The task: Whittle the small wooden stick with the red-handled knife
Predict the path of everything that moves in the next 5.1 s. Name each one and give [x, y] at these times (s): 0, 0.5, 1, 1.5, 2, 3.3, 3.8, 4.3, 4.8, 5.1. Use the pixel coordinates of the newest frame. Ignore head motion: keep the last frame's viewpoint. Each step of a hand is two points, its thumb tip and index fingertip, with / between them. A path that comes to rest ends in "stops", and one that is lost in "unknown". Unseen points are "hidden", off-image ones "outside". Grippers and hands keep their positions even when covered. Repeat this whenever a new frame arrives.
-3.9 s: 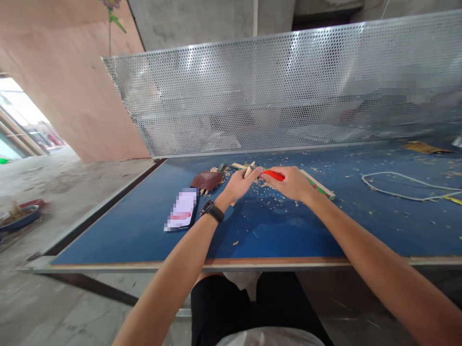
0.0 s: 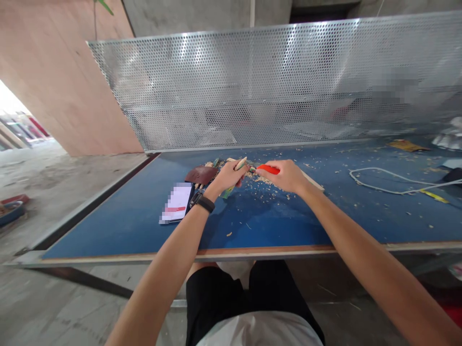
left hand: [250, 166]/[243, 175] [254, 172]/[246, 175] [253, 159]/[244, 167] [253, 158]/[241, 174] [261, 163]/[247, 177] [259, 161]/[243, 183] [262, 169]/[243, 183] [261, 165]/[245, 180] [253, 157]/[241, 174] [253, 160]/[243, 173]
right hand: [257, 171]/[262, 176] [256, 169]/[260, 175] [256, 167]/[262, 173] [257, 165]/[260, 171] [257, 168]/[259, 174] [257, 169]/[261, 168] [261, 163]/[262, 165] [257, 171]/[263, 176] [258, 163]/[264, 166] [258, 164]/[263, 170]

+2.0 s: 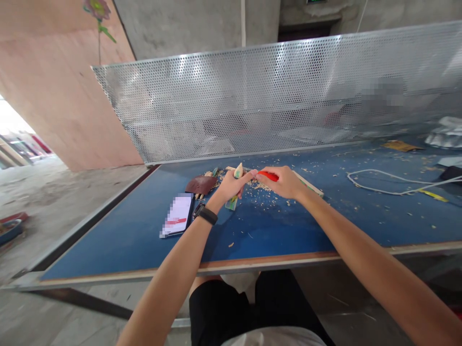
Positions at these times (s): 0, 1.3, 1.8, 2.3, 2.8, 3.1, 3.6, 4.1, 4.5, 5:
left hand: [259, 171]/[247, 185] [258, 169]/[243, 191] [261, 176]/[243, 191] [260, 173]/[245, 188] [252, 165]/[241, 183] [251, 168]/[242, 182] [249, 172]/[243, 181] [250, 174]/[244, 181] [246, 165]/[244, 175] [248, 172]/[244, 176]
right hand: [256, 176]/[258, 182] [256, 177]/[260, 175] [259, 171]/[261, 173] [257, 178]/[263, 183] [257, 170]/[263, 173] [257, 172]/[263, 177] [255, 175]/[262, 182] stops

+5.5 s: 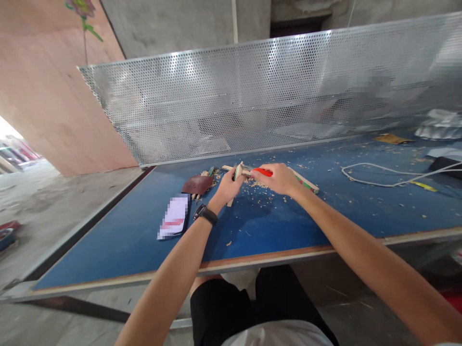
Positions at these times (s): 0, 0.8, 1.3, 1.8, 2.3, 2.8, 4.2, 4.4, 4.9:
left hand: [246, 175]/[245, 176] [241, 174]/[242, 176] [244, 174]/[241, 176] [248, 168]/[242, 175] [249, 165]/[240, 175] [252, 168]/[241, 175] [249, 166]/[243, 178] [253, 168]/[243, 179] [255, 173]/[246, 178]

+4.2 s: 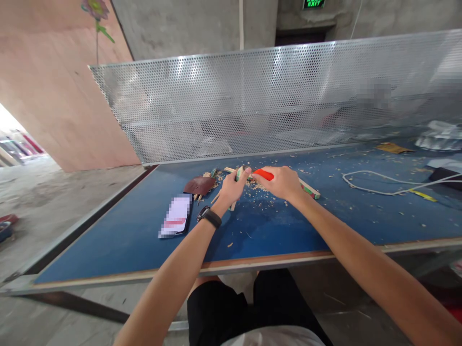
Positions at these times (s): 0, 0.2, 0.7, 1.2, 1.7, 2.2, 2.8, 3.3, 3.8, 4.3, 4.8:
left hand: [251, 169]/[245, 180] [255, 171]/[245, 181] [257, 175]/[248, 180] [256, 174]/[245, 182] [256, 175]/[247, 180] [252, 170]/[241, 180] [257, 177]/[249, 180] [254, 174]/[243, 182] [256, 172]/[244, 184] [254, 174]/[247, 180] [249, 168]/[242, 179]

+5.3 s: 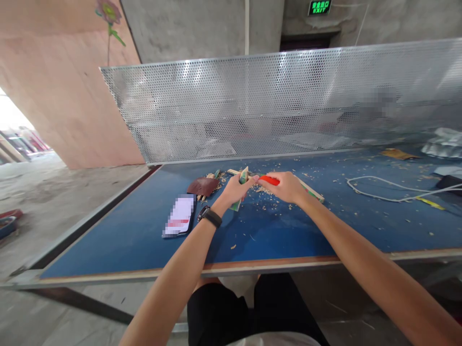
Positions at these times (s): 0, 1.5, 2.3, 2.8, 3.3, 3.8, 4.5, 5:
right hand: [259, 181]/[266, 189] [257, 185]/[261, 186] [256, 182]/[263, 188] [256, 186]/[260, 186] [257, 184]/[260, 188] [257, 184]/[259, 185] [255, 182]/[260, 182] [258, 183]/[264, 189]

